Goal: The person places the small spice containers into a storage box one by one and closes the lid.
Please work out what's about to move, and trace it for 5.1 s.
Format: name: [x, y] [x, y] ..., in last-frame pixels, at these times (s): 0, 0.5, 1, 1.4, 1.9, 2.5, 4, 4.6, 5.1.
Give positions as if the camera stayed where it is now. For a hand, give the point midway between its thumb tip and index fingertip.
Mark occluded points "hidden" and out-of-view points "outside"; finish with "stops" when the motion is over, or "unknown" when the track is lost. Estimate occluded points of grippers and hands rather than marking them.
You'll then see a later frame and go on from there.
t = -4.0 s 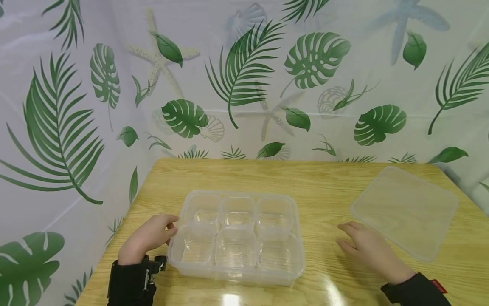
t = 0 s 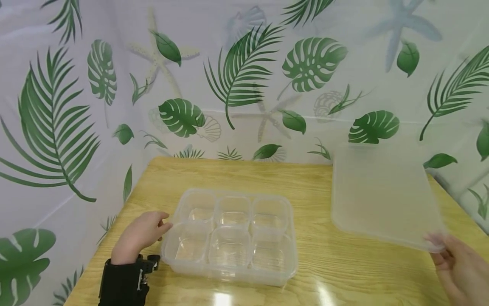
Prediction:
translucent plastic lid: [370, 208] [328, 206] [269, 235] [257, 240] [261, 231] [246, 199] [241, 233] stops
left hand: [186, 215] [182, 199] [189, 192] [197, 197] [197, 197] [177, 191] [182, 226] stops

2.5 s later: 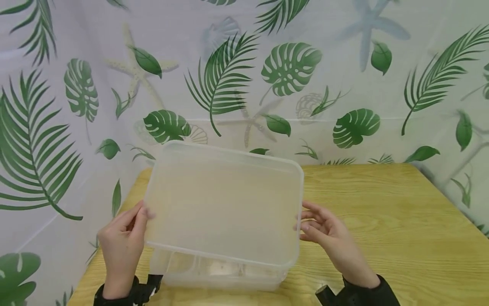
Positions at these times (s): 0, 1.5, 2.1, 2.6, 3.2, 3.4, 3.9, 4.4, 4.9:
translucent plastic lid: [225, 206] [222, 238] stops
left hand: [161, 202] [170, 236] [172, 236] [172, 239] [184, 207] [183, 208] [182, 207] [180, 241] [176, 259]
right hand: [305, 208] [283, 228] [283, 222] [282, 219] [276, 204] [275, 205] [275, 205] [276, 239] [279, 255]

